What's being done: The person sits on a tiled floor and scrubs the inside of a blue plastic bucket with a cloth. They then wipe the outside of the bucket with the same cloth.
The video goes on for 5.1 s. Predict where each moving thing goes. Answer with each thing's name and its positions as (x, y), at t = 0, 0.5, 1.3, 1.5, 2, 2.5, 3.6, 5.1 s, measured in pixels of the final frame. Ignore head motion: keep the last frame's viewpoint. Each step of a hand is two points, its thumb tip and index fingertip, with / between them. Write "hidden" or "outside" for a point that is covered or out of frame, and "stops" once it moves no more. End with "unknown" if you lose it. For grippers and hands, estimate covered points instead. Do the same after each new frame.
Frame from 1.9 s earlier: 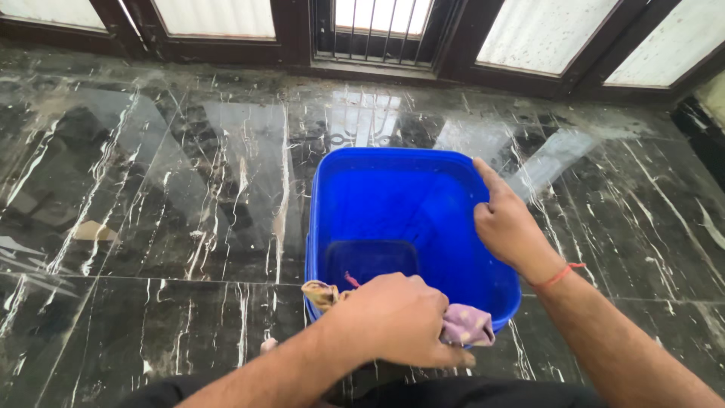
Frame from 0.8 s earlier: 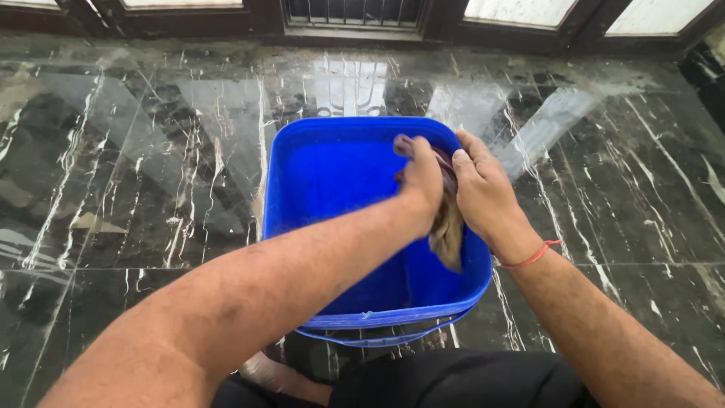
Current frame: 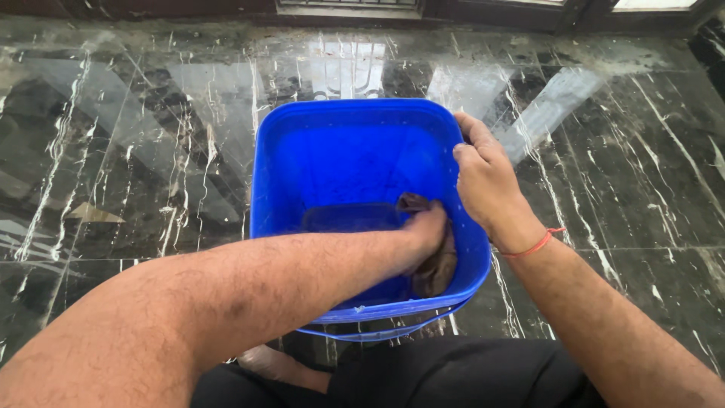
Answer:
purple and yellow cloth: (433, 249) (421, 244) (404, 235) (406, 260) (413, 283) (409, 280) (418, 278) (421, 172)
right hand: (460, 147)/(448, 116) (448, 153)/(452, 107) (440, 161)/(429, 113) (440, 162)/(426, 115) (439, 167)/(430, 122) (427, 170)/(428, 125) (442, 174)/(422, 122) (435, 151)/(444, 112)

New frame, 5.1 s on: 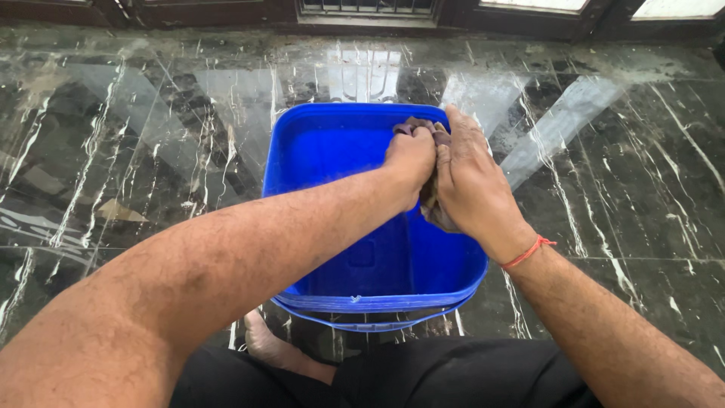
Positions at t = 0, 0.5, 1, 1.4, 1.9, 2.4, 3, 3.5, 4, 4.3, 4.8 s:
blue plastic bucket: (374, 213) (373, 211) (371, 211) (371, 211) (374, 207) (367, 208) (378, 210) (393, 207) (383, 194) (381, 204) (379, 206)
purple and yellow cloth: (431, 170) (385, 156) (327, 113) (288, 139) (301, 264) (368, 240) (360, 230) (324, 262) (340, 267) (330, 276) (352, 250)
left hand: (424, 127)/(428, 138) (426, 175)/(439, 165) (350, 163)/(355, 155) (305, 196)/(324, 178) (314, 268)/(316, 261) (377, 220)/(391, 198) (364, 173)/(355, 190) (310, 146)/(322, 130) (290, 142)/(278, 93) (315, 151)/(286, 120) (334, 170)/(297, 138)
right hand: (443, 148)/(453, 109) (452, 162)/(463, 112) (452, 169)/(463, 118) (455, 167)/(462, 118) (454, 157)/(460, 108) (420, 158)/(414, 100) (377, 229)/(368, 199) (333, 292)/(299, 250) (352, 279)/(346, 277) (324, 284)/(316, 250) (344, 255)/(344, 234)

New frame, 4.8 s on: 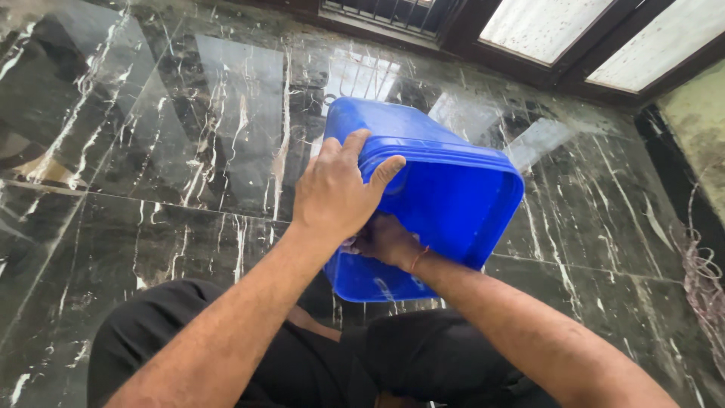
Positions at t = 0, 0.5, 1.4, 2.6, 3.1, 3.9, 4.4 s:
purple and yellow cloth: (355, 243) hidden hidden hidden hidden (400, 233) (416, 240)
right hand: (348, 245)/(348, 227) (328, 223)/(324, 199) (371, 181)/(344, 175) (342, 226)/(345, 208) (344, 240)/(336, 227) (372, 236)/(371, 227) (392, 250)/(376, 235)

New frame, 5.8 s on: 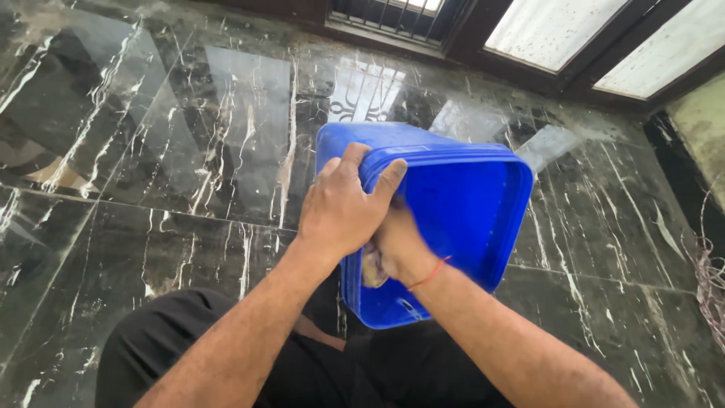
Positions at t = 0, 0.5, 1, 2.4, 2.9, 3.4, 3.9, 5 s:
blue plastic bucket: (426, 220) (420, 220) (418, 221) (432, 222) (441, 223) (438, 224) (439, 229) (439, 230)
purple and yellow cloth: (375, 261) (384, 213) (443, 155) hidden hidden hidden (377, 250) (387, 235)
left hand: (401, 167)/(365, 150) (377, 144)/(354, 150) (386, 151)/(355, 147) (394, 149)/(367, 142) (403, 153)/(371, 143) (395, 155)/(375, 151) (401, 158)/(377, 149) (390, 146)/(370, 151)
right hand: (367, 188)/(355, 196) (389, 167)/(374, 171) (472, 132)/(465, 131) (386, 147)/(369, 152) (405, 168)/(385, 157) (346, 180)/(333, 187) (340, 196)/(334, 213) (386, 177)/(368, 191)

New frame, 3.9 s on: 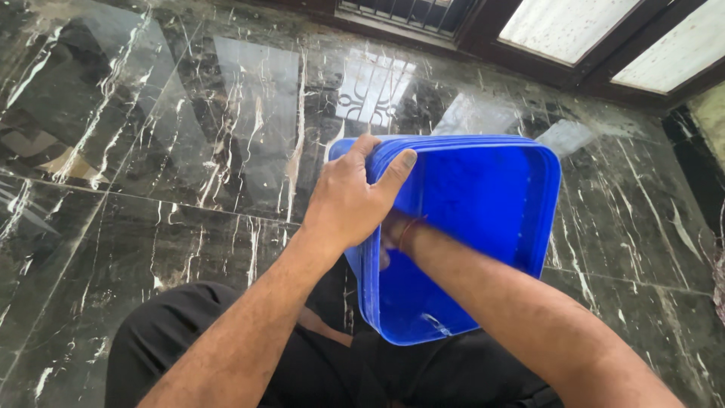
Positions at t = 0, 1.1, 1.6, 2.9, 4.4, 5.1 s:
blue plastic bucket: (449, 231) (449, 232) (448, 229) (435, 238) (435, 209) (440, 215)
purple and yellow cloth: (384, 249) (395, 235) (401, 236) (380, 289) (397, 206) (407, 185)
left hand: (410, 157)/(385, 147) (399, 145)/(378, 149) (392, 143)/(377, 147) (384, 144)/(363, 146) (392, 130)/(371, 137) (396, 136)/(373, 143)
right hand: (347, 194)/(341, 210) (394, 176)/(375, 189) (401, 177)/(388, 187) (355, 237)/(350, 250) (353, 199)/(352, 191) (352, 186)/(351, 176)

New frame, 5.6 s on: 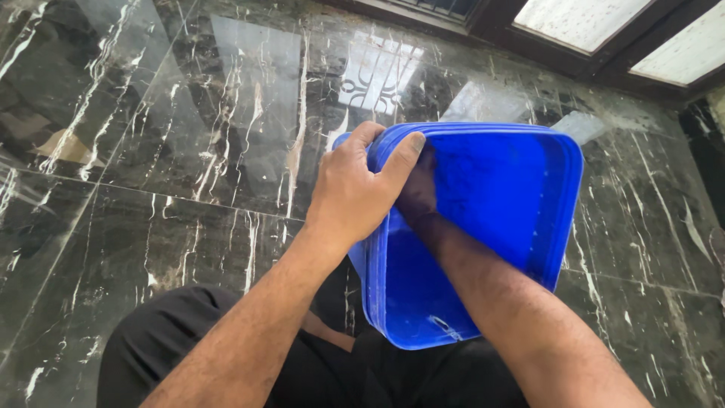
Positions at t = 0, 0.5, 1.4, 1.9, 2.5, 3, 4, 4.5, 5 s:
blue plastic bucket: (460, 227) (460, 230) (459, 233) (463, 237) (463, 234) (460, 240) (444, 212) (447, 204) (430, 195)
purple and yellow cloth: (421, 164) (424, 162) (418, 190) (408, 212) (395, 237) (412, 188) (408, 168) (405, 156) (420, 163)
left hand: (417, 141)/(390, 141) (412, 143)/(390, 144) (418, 145)/(394, 144) (423, 151)/(400, 144) (419, 149)/(395, 143) (419, 170)/(378, 120) (423, 189)/(387, 151) (405, 161)/(378, 128) (403, 153)/(365, 115)
right hand: (382, 171)/(383, 153) (394, 172)/(401, 143) (402, 219)/(401, 174) (337, 234)/(337, 199) (367, 252)/(361, 232) (377, 153)/(361, 154) (393, 138)/(398, 118) (365, 137)/(353, 139) (423, 119)/(408, 106)

